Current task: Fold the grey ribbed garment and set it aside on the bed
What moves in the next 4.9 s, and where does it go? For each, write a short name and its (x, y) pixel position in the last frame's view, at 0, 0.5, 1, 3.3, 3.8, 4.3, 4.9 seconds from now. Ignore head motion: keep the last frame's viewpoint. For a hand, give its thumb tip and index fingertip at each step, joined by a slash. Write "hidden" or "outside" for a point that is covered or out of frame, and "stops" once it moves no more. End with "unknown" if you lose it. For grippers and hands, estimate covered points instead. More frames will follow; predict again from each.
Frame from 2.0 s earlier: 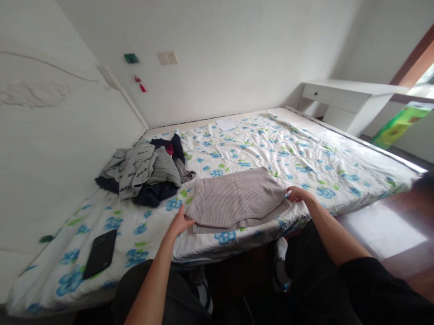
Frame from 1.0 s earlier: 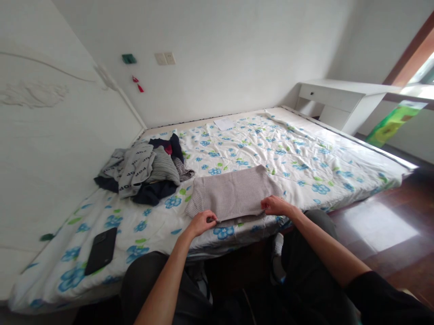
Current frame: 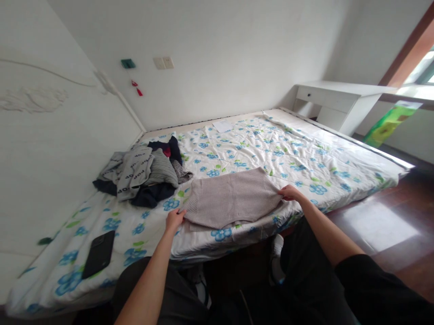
right hand: (275, 193)/(279, 195) (265, 214)/(257, 212) (271, 209)/(263, 209) (281, 206)/(288, 206) (274, 198)/(283, 200) (278, 198)/(284, 200) (253, 219)/(252, 217)

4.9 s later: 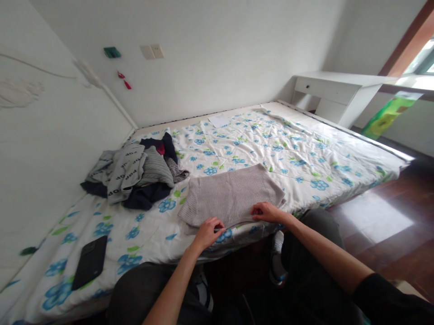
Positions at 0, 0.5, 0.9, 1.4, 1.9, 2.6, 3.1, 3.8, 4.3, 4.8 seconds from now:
left hand: (224, 228)/(223, 231) (201, 194)/(202, 190) unknown
right hand: (254, 219)/(252, 217) (253, 221)/(250, 217) (252, 179)/(253, 177) (261, 170)/(264, 169) (233, 174)/(234, 165) (239, 179)/(238, 174) (257, 168)/(262, 163) (246, 165)/(247, 159) (213, 185)/(213, 179) (251, 171)/(251, 166)

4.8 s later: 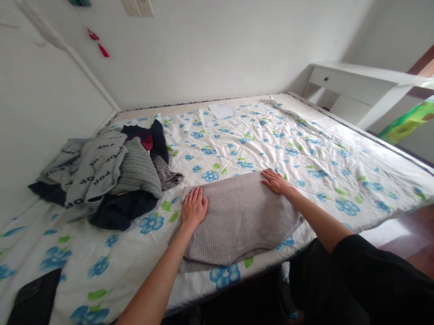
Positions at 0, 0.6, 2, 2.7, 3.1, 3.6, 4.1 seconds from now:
left hand: (205, 199)/(203, 188) (205, 200)/(202, 190) (204, 200)/(203, 189) (205, 199)/(203, 189) (205, 200)/(203, 189) (179, 188)/(180, 189) (189, 188)/(184, 189)
right hand: (262, 180)/(260, 173) (206, 199)/(204, 190) (213, 199)/(212, 189) (266, 171)/(268, 164) (266, 171)/(269, 172) stops

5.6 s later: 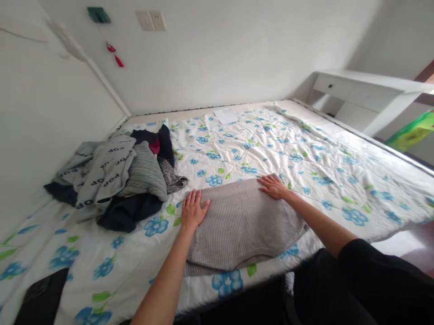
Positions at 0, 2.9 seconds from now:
left hand: (207, 201)/(200, 190) (179, 238)/(177, 244)
right hand: (259, 187)/(257, 179) (297, 210)/(300, 216)

